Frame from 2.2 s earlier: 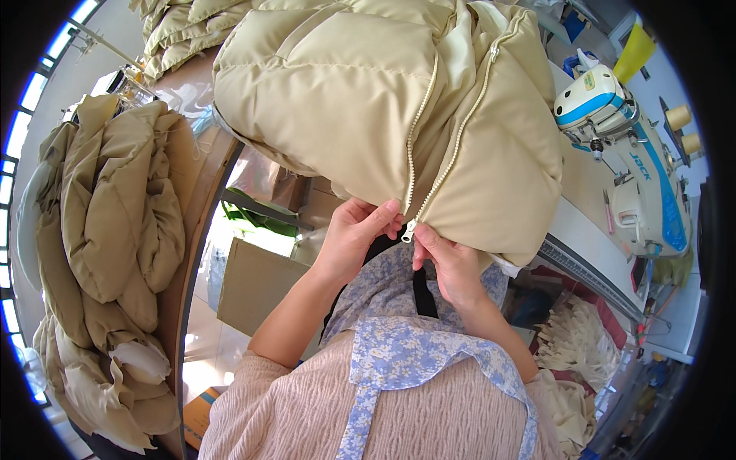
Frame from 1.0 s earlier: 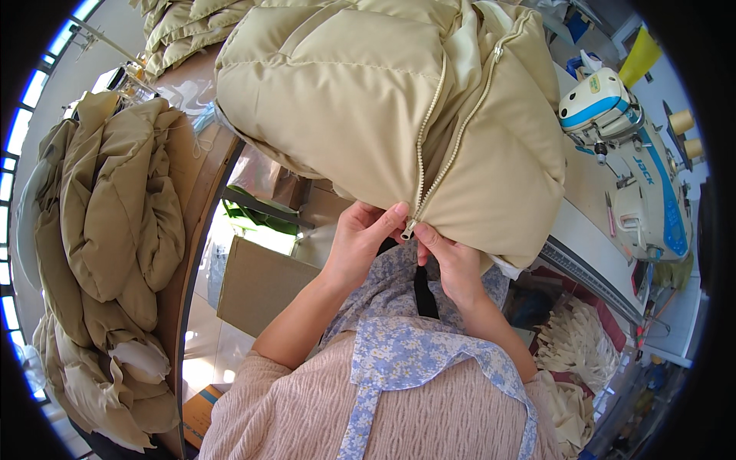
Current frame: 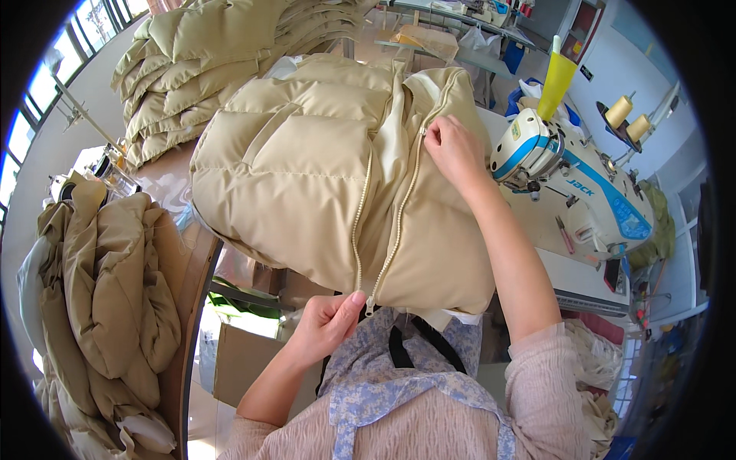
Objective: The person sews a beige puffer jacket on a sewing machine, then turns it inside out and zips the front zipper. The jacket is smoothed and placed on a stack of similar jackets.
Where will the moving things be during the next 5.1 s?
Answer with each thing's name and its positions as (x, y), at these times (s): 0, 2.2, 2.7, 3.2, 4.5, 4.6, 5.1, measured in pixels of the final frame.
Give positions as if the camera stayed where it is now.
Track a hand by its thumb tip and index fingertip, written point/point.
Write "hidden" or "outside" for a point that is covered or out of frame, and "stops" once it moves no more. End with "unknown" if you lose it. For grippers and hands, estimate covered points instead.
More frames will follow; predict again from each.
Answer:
left hand: (359, 288)/(349, 330) (364, 277)/(375, 284) (360, 289)/(366, 292) (357, 292)/(364, 291) (354, 283)/(368, 297) (355, 283)/(368, 297) (368, 284)/(375, 291)
right hand: (426, 134)/(434, 133) (380, 291)/(370, 287) (370, 304)/(367, 309) (370, 292)/(377, 286) (378, 295)/(381, 295) (378, 297)/(381, 295) (378, 307)/(381, 303)

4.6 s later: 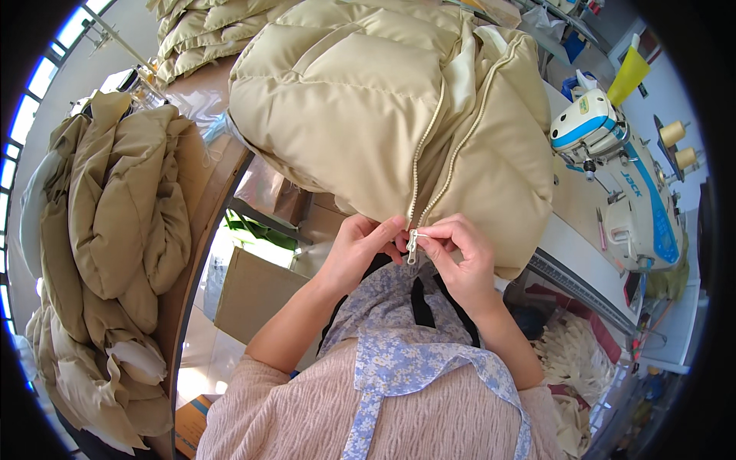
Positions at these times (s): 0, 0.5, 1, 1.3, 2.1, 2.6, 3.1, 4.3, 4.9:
left hand: (399, 216)/(408, 236) (412, 220)/(415, 230) (427, 222)/(422, 229) (434, 220)/(429, 227) (398, 214)/(404, 222) (400, 228)/(404, 225) (397, 231)/(403, 223) (404, 214)/(412, 218) (418, 211)/(418, 198)
right hand: (421, 237)/(425, 235) (418, 248)/(423, 243) (416, 261)/(423, 257) (418, 265)/(422, 256) (414, 238)/(405, 240) (421, 231)/(409, 227) (408, 240)/(421, 227) (417, 232)/(426, 230) (417, 235)/(426, 236)

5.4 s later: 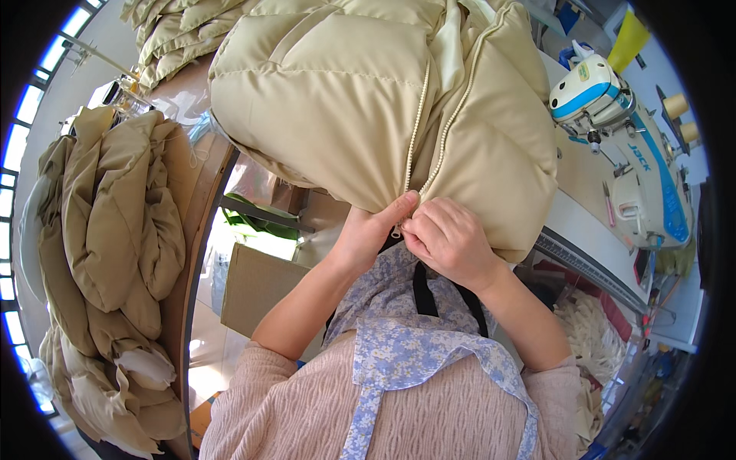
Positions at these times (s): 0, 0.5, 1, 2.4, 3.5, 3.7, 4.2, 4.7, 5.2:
beige puffer jacket with front zipper: (393, 97) (391, 91) (387, 93) (390, 94) (396, 83) (393, 77) (364, 98) (394, 90) (356, 86)
left hand: (410, 193)/(411, 186) (404, 188)/(404, 180) (392, 193)/(401, 205) (386, 213)/(394, 212) (372, 229)/(382, 204) (398, 200)/(404, 179) (345, 225)/(352, 207) (349, 210)/(352, 187) (238, 194)/(247, 177)
right hand: (412, 228)/(421, 229) (410, 240)/(401, 243) (412, 218)/(402, 225) (406, 220)/(412, 211) (456, 79)/(469, 86) (448, 67)/(462, 69) (444, 82)/(453, 76) (486, 153)/(505, 123) (428, 197)/(442, 156)

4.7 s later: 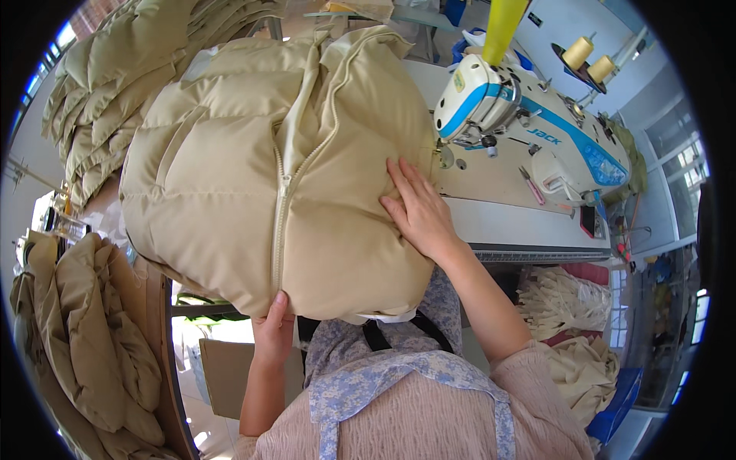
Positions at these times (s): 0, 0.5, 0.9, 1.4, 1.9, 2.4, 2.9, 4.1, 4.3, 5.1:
beige puffer jacket with front zipper: (282, 172) (248, 179) (226, 199) (221, 205) (180, 159) (243, 201) (204, 219) (233, 201) (224, 196) (225, 199)
left hand: (277, 297)/(274, 272) (183, 305)/(186, 286) (134, 377)/(138, 360) (155, 389)/(158, 375) (93, 378)/(98, 363) (159, 344)/(164, 330) (153, 345)/(160, 327) (154, 349)/(157, 331) (149, 349)/(152, 333) (170, 350)/(176, 347)
right hand: (385, 199)/(397, 160) (338, 266)/(341, 221) (393, 104)/(405, 80) (308, 37)/(326, 62) outside (280, 22)/(288, 20) (183, 290)/(194, 269) (180, 286)/(181, 285) (161, 275)/(167, 272) (356, 26)/(366, 23)

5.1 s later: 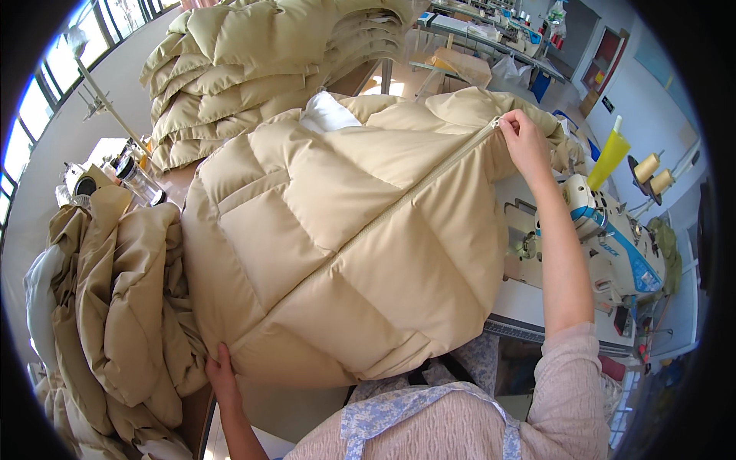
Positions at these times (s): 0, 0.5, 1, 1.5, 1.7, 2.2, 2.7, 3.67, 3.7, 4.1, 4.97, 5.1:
beige puffer jacket with front zipper: (357, 236) (370, 232) (388, 241) (389, 240) (390, 239) (389, 241) (378, 228) (376, 210) (376, 209) (375, 206) (408, 229) (420, 241)
left hand: (225, 346)/(229, 345) (408, 226)/(420, 184) (399, 211)/(406, 177) unknown
right hand: (499, 119)/(505, 118) (405, 335)/(392, 291) (428, 333)/(423, 301) (450, 292)/(459, 255) (451, 292)/(459, 255) (451, 291)/(458, 254) (448, 256)/(449, 222) (425, 255)/(436, 215) (430, 250)/(444, 210) (445, 194)/(445, 163) (536, 318)/(527, 316) (538, 328)/(542, 325)

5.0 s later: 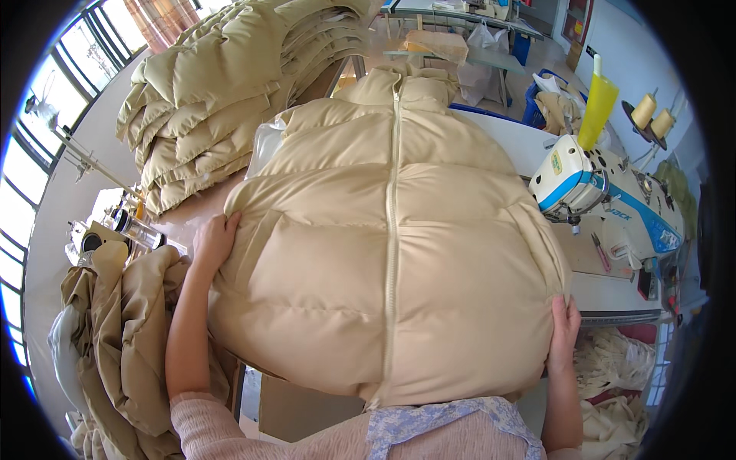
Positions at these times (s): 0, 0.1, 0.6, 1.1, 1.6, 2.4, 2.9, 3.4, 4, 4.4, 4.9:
beige puffer jacket with front zipper: (391, 230) (408, 240) (394, 244) (394, 229) (390, 227) (383, 224) (382, 219) (381, 220) (380, 213) (380, 210) (377, 206)
left hand: (239, 215)/(227, 233) (254, 275)/(243, 289) (373, 177)/(373, 140) (378, 204)/(361, 170) unknown
right hand: (546, 303)/(537, 301) (552, 311)/(556, 306) (427, 198)/(419, 153) (420, 208)/(424, 171) unknown

